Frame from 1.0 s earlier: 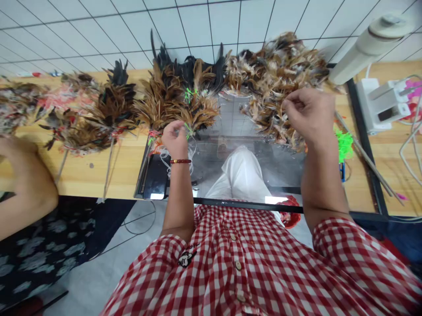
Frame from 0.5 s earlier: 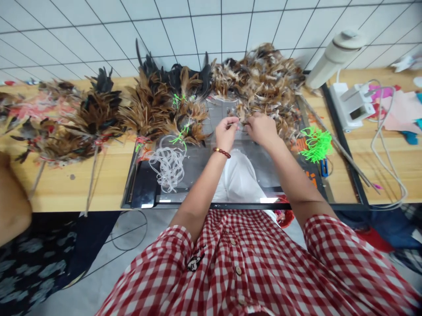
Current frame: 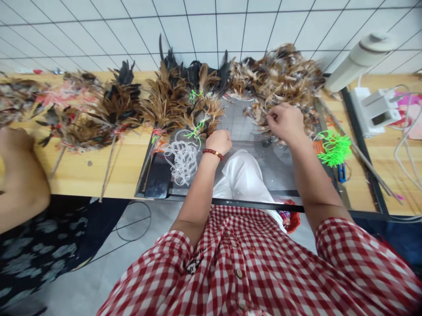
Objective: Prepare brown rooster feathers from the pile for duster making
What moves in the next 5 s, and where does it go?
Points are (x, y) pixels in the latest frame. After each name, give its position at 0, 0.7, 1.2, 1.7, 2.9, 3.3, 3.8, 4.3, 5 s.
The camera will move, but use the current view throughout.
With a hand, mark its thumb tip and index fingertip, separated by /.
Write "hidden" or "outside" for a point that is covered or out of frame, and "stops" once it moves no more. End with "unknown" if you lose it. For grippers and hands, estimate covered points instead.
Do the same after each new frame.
small bunch of brown feathers: hidden hidden hidden (258, 122) (259, 119) (261, 114) (250, 117) (241, 117) (246, 113)
left hand: (225, 142)/(232, 141) (250, 127)/(254, 115) (240, 124)/(243, 124) (257, 130)/(257, 131) (254, 122)/(252, 125) (257, 126)/(257, 129) (255, 123)/(255, 125) stops
right hand: (270, 117)/(266, 117) (265, 126)/(262, 125) (272, 124)/(269, 122) (258, 119)/(267, 131) (260, 120)/(267, 125) (262, 131)/(258, 129) (269, 120)/(270, 113) (274, 119)/(271, 114) (266, 118)/(268, 122)

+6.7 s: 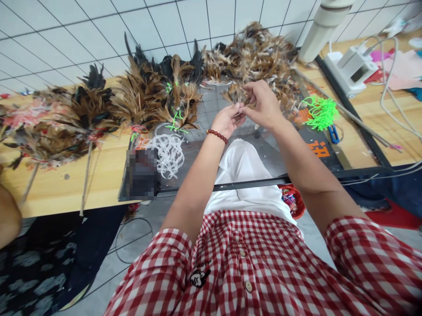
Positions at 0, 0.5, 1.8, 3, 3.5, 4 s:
left hand: (240, 98)/(241, 103) (235, 101)/(237, 102) (236, 107)/(237, 109) (238, 106)/(237, 109) (247, 109)/(247, 114) (253, 111)/(251, 116)

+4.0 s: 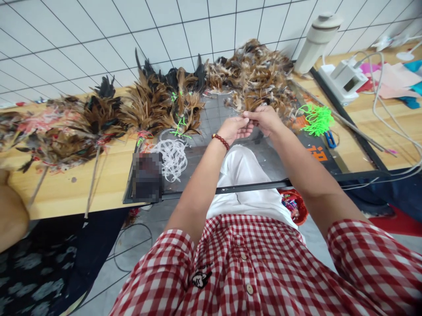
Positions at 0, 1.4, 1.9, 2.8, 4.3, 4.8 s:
small bunch of brown feathers: (241, 105) (220, 101) (220, 102) (236, 100) (245, 103) (221, 99)
left hand: (253, 118)/(251, 123) (228, 111)/(230, 111) (227, 111)/(229, 111) (239, 113)/(240, 114) (240, 116)/(242, 120) (227, 110)/(230, 111)
right hand: (239, 111)/(254, 118) (251, 103)/(249, 94) (247, 123)/(246, 119) (237, 109)/(242, 109) (252, 93)/(260, 99) (249, 128)/(245, 130)

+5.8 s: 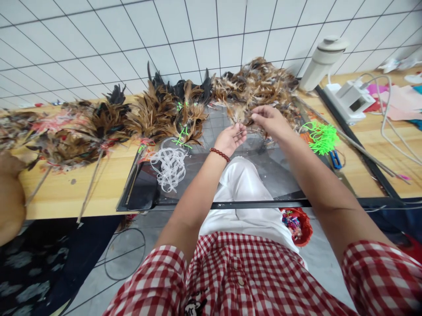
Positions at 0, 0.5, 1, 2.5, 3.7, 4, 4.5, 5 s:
left hand: (240, 124)/(242, 126) (244, 124)/(243, 127) (252, 129)/(254, 133) (235, 122)/(237, 123) (234, 122)/(234, 124) (239, 127)/(240, 132) (239, 124)/(239, 128) (242, 126)/(241, 130)
right hand: (247, 117)/(249, 111) (239, 131)/(240, 112) (243, 125)/(249, 126) (255, 121)/(251, 123) (251, 126)/(248, 126) (249, 125)/(247, 126) (241, 128)/(238, 129) (243, 128)/(241, 129)

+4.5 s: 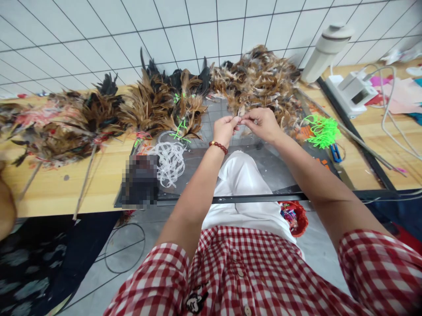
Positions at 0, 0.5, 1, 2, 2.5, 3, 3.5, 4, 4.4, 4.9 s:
small bunch of brown feathers: (238, 107) (238, 108) (233, 106) (238, 107) (230, 106) (227, 104) (227, 104) (242, 108) stops
right hand: (241, 121)/(238, 123) (244, 121)/(241, 122) (256, 120)/(250, 121) (237, 114)/(246, 116) (255, 124)/(251, 124) (262, 119)/(256, 120) (253, 112)/(257, 115) (245, 112)/(253, 115) (242, 116)/(247, 116) (241, 112)/(248, 114)

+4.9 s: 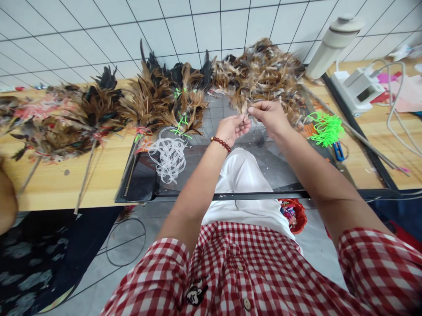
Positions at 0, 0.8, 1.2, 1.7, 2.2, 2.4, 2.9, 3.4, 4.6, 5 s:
small bunch of brown feathers: (241, 104) (219, 97) (219, 94) (241, 101) (216, 97) (214, 95) (220, 98) (228, 97) (243, 101) (243, 102)
left hand: (247, 113)/(245, 117) (227, 107)/(230, 107) (228, 106)/(230, 109) (241, 116)/(242, 122) (222, 109)/(226, 110) (222, 108)/(225, 109) (227, 111)/(230, 112) (234, 110)/(236, 112) (247, 113)/(248, 116) (250, 113)/(248, 117)
right hand: (244, 108)/(251, 110) (255, 111)/(252, 113) (249, 109)/(244, 109) (243, 112)/(240, 113) (233, 104)/(243, 98) (242, 105)/(243, 104) (265, 107)/(262, 107) (256, 112)/(258, 115) (250, 108)/(257, 111) (246, 113)/(252, 114)

